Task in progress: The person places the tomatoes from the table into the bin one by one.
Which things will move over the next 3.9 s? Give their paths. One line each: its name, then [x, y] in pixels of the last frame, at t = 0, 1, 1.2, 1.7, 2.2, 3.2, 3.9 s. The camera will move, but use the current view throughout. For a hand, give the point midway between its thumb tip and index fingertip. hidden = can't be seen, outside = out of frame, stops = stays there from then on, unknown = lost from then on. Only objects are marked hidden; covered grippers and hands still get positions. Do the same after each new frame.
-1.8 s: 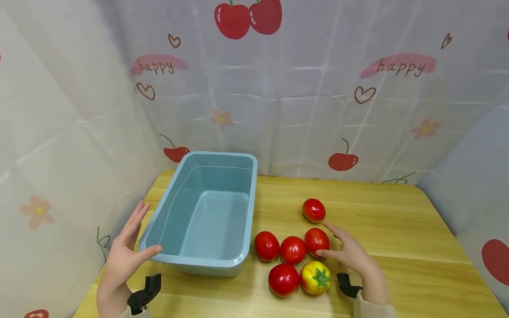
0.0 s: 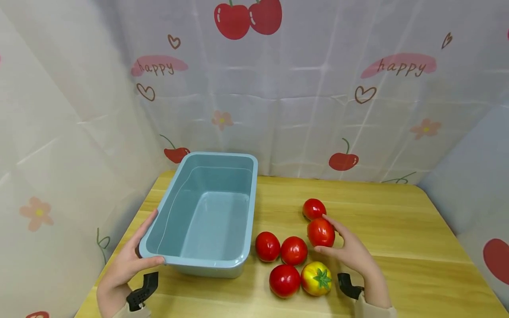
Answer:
orange-red tomato: [321, 233] [270, 225] [261, 225] [241, 228] [229, 233] [222, 245] [222, 245]
right hand: [321, 231] [275, 223] [267, 223] [246, 226] [244, 229] [317, 215] [316, 206]

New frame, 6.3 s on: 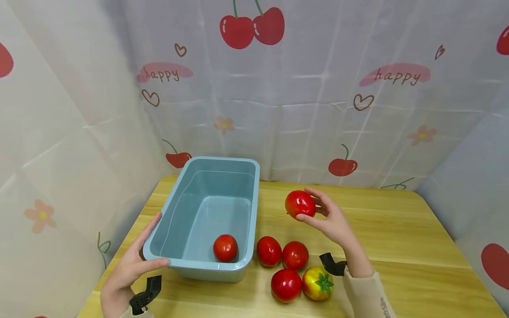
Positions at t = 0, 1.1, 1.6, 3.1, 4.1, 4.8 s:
red tomato with yellow top: [300, 204] [255, 220] [243, 227] [229, 257] stops
right hand: [303, 203] [258, 218] [245, 224] [300, 242] [307, 267] [308, 268]

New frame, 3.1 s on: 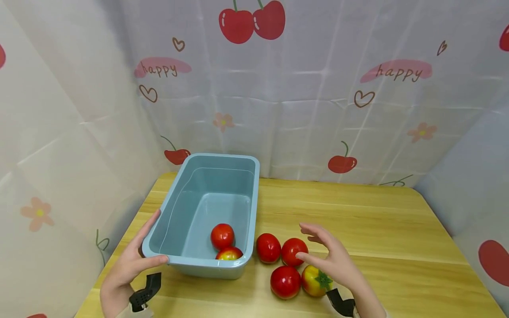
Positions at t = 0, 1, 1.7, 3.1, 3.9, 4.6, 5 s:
yellow and red tomato: [316, 281] [317, 279] [317, 278] [298, 245] [269, 227] [240, 227] [231, 233]
right hand: [300, 240] [307, 264] [308, 266] [298, 234] [272, 215] [242, 215] [230, 225]

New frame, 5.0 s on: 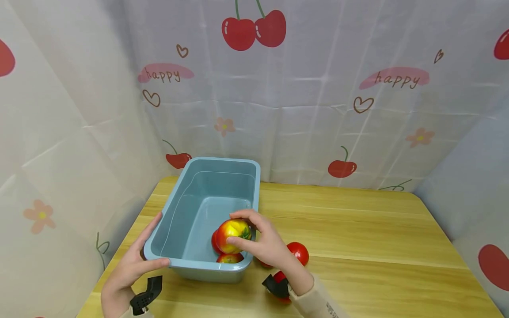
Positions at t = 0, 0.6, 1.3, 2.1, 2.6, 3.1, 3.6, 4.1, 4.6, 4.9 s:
yellow and red tomato: [233, 236] [198, 248] stops
red tomato: [298, 254] [298, 254] [298, 254] [298, 254] [298, 254] [295, 254] [296, 254] [297, 250] [299, 244] [300, 240]
right hand: [232, 228] [245, 227] [271, 227] [290, 228] [293, 236] [296, 243] [299, 248] [300, 245] [303, 238] [305, 234]

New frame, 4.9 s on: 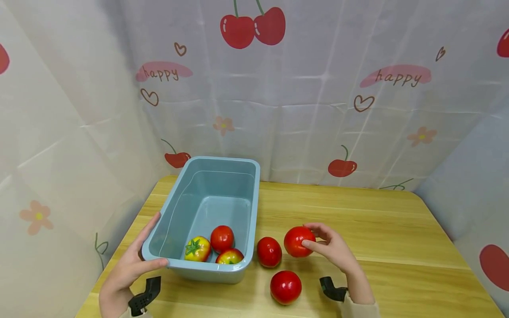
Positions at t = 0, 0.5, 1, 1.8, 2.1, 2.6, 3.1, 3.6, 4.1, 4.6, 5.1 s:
red tomato: [299, 241] [291, 231] [275, 222] [247, 223] [244, 225] [210, 251] stops
right hand: [305, 234] [298, 223] [282, 214] [254, 216] [249, 218] [254, 218] [263, 222] [268, 228] [278, 228] [281, 245] [279, 263]

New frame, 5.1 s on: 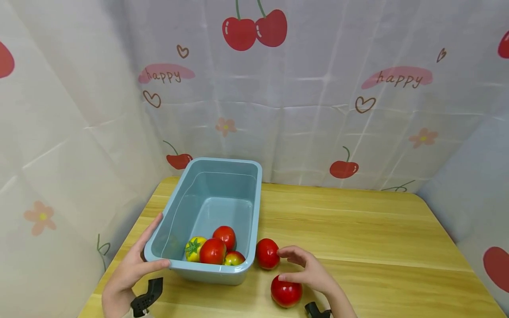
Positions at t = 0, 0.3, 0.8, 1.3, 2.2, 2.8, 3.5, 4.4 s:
dark red tomato: [286, 291] [286, 291] [286, 288] [286, 277] [288, 240] [274, 224] [251, 223] [237, 228]
right hand: [281, 264] [280, 274] [281, 286] [283, 273] [285, 235] [271, 218] [249, 217] [247, 222]

